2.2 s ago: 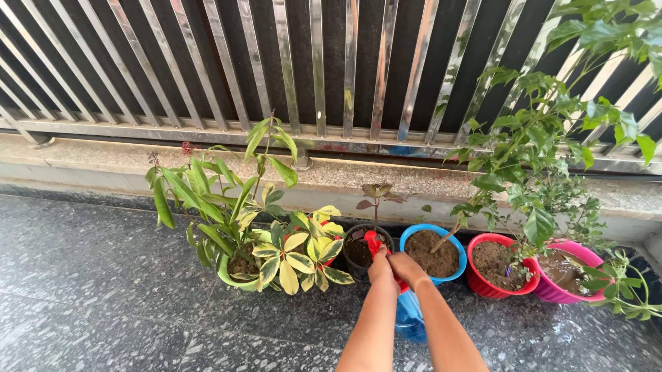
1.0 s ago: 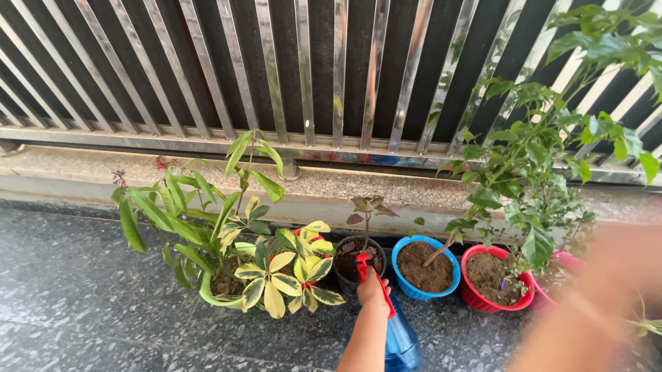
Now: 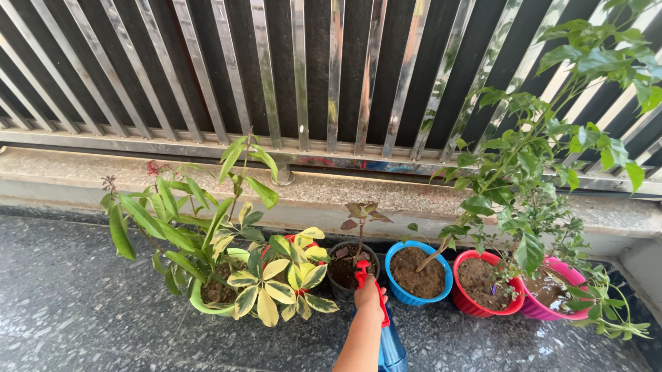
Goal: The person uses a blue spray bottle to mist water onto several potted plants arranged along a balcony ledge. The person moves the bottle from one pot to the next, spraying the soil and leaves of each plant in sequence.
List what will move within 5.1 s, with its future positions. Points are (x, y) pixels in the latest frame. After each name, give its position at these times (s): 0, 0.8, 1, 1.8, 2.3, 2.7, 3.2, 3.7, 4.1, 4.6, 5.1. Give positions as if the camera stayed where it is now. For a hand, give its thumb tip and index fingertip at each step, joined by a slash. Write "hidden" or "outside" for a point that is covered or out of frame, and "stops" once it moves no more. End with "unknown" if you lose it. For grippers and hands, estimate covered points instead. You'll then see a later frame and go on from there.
right hand: (528, 71)/(516, 94) (471, 188)/(448, 191) (389, 255)/(391, 268) (377, 268)/(368, 285) (379, 274)/(374, 286) (383, 276)/(377, 286) (380, 281)/(376, 291) (384, 276)/(383, 288) (381, 278)/(379, 288) (379, 274)/(376, 284) (381, 271)/(379, 281)

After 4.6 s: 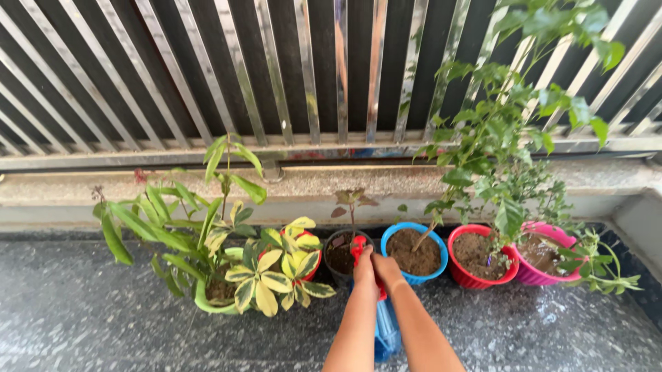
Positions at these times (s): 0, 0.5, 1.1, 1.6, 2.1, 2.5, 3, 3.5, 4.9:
blue spray bottle with red pump top: (381, 310) (382, 307) (380, 308) (379, 310) (348, 307) (375, 305) (392, 314) (394, 314) (401, 302)
left hand: (369, 246)/(374, 253) (370, 244)/(374, 251) (373, 244)/(375, 250) (375, 245)/(376, 248) (377, 250)/(374, 266) (377, 246)/(378, 265) (363, 261)/(362, 281) (368, 256)/(381, 264) (394, 266)/(399, 280)
right hand: (372, 253)/(371, 264) (373, 250)/(373, 260) (373, 251)/(373, 260) (374, 251)/(377, 261) (375, 254)/(370, 266) (379, 249)/(369, 261) (367, 261)/(364, 271) (376, 255)/(373, 268) (418, 242)/(405, 259)

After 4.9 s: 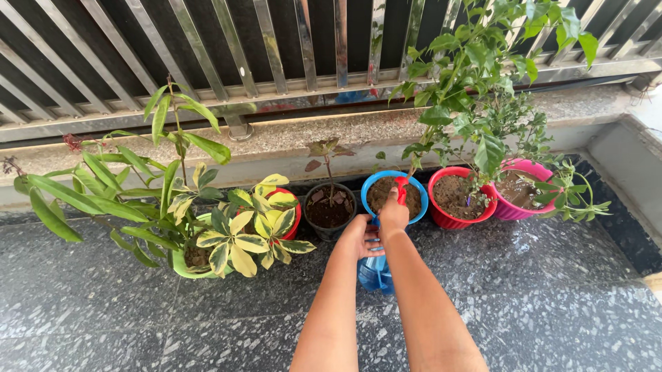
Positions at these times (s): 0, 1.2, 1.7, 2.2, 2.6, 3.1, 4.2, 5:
blue spray bottle with red pump top: (382, 249) (382, 254) (414, 250) (413, 250) (409, 250) (380, 259) (375, 264) (368, 258)
left hand: (372, 216)/(378, 228) (367, 216)/(372, 225) (367, 214)/(372, 222) (369, 214)/(374, 223) (371, 215)/(375, 222) (355, 201)/(377, 230) (337, 209)/(355, 216) (340, 204)/(347, 210)
right hand: (394, 189)/(383, 207) (408, 194)/(402, 209) (439, 195)/(435, 210) (438, 194)/(431, 209) (437, 194)/(423, 212) (367, 199)/(366, 222) (343, 222)/(346, 232) (341, 215)/(345, 228)

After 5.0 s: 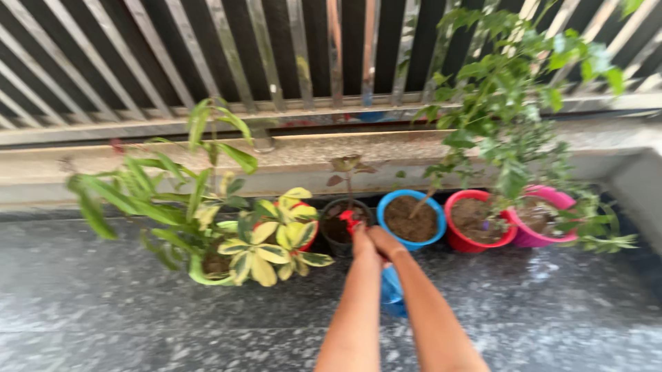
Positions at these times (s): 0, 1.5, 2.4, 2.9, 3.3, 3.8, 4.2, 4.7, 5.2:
blue spray bottle with red pump top: (385, 275) (392, 275) (396, 272) (398, 273) (398, 276) (345, 274) (349, 278) (364, 275) (329, 185)
left hand: (359, 219)/(365, 225) (363, 216)/(375, 226) (389, 215)/(397, 231) (389, 215)/(398, 229) (379, 218)/(395, 228) (331, 230)/(342, 250) (327, 232)/(341, 247) (334, 224)/(347, 249) (355, 110)/(356, 112)
right hand: (359, 231)/(363, 244) (366, 229)/(370, 237) (396, 208)/(394, 227) (397, 209)/(398, 225) (383, 216)/(380, 228) (338, 241)/(338, 252) (338, 244)/(343, 254) (339, 230)/(338, 237) (364, 109)/(349, 121)

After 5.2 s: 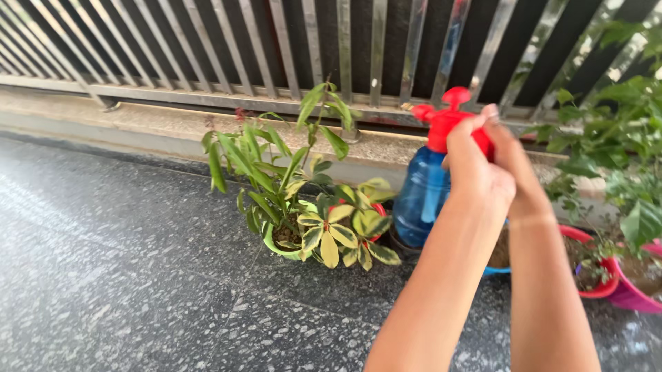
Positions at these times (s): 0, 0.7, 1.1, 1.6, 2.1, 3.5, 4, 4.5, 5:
blue spray bottle with red pump top: (428, 178) (365, 221) (343, 232) (395, 218) (405, 224) (445, 292) (464, 292) (469, 293) (476, 293)
left hand: (482, 108)/(481, 110) (317, 240)/(284, 226) (320, 228)/(321, 223) (327, 192)/(325, 187) (324, 165)/(325, 165) (422, 232)/(427, 238) (464, 231)/(473, 240) (484, 237)/(481, 247) (490, 237)/(485, 250)
right hand: (489, 110)/(468, 119) (352, 158)/(363, 183) (332, 169)/(333, 194) (387, 143)/(391, 176) (383, 150)/(386, 180) (451, 227)/(444, 242) (472, 236)/(462, 245) (490, 237)/(481, 252) (497, 236)/(481, 254)

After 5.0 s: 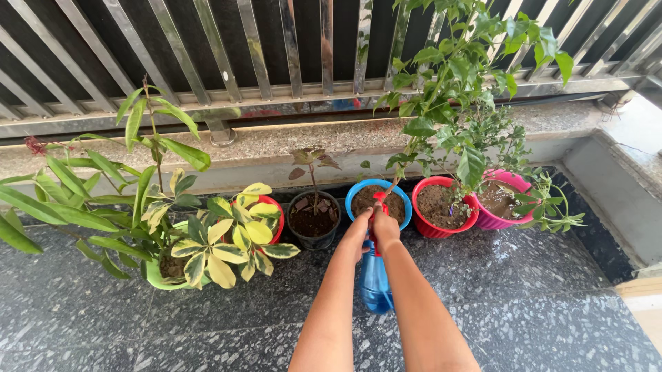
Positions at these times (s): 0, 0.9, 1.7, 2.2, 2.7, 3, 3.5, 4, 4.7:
blue spray bottle with red pump top: (374, 262) (411, 261) (402, 260) (371, 268) (356, 268) (357, 269) (354, 262) (356, 260) (361, 264)
left hand: (371, 209)/(373, 220) (367, 211)/(372, 220) (364, 211)/(369, 221) (346, 216)/(349, 223) (323, 212)/(333, 223) (325, 213)/(333, 219) (323, 211)/(320, 212) (334, 198)/(334, 190) (334, 203)/(327, 191)
right hand: (379, 205)/(371, 225) (440, 208)/(434, 225) (430, 205)/(425, 225) (386, 199)/(377, 216) (330, 212)/(331, 231) (330, 214)/(330, 232) (331, 216)/(334, 235) (349, 205)/(358, 234) (344, 202)/(352, 228)

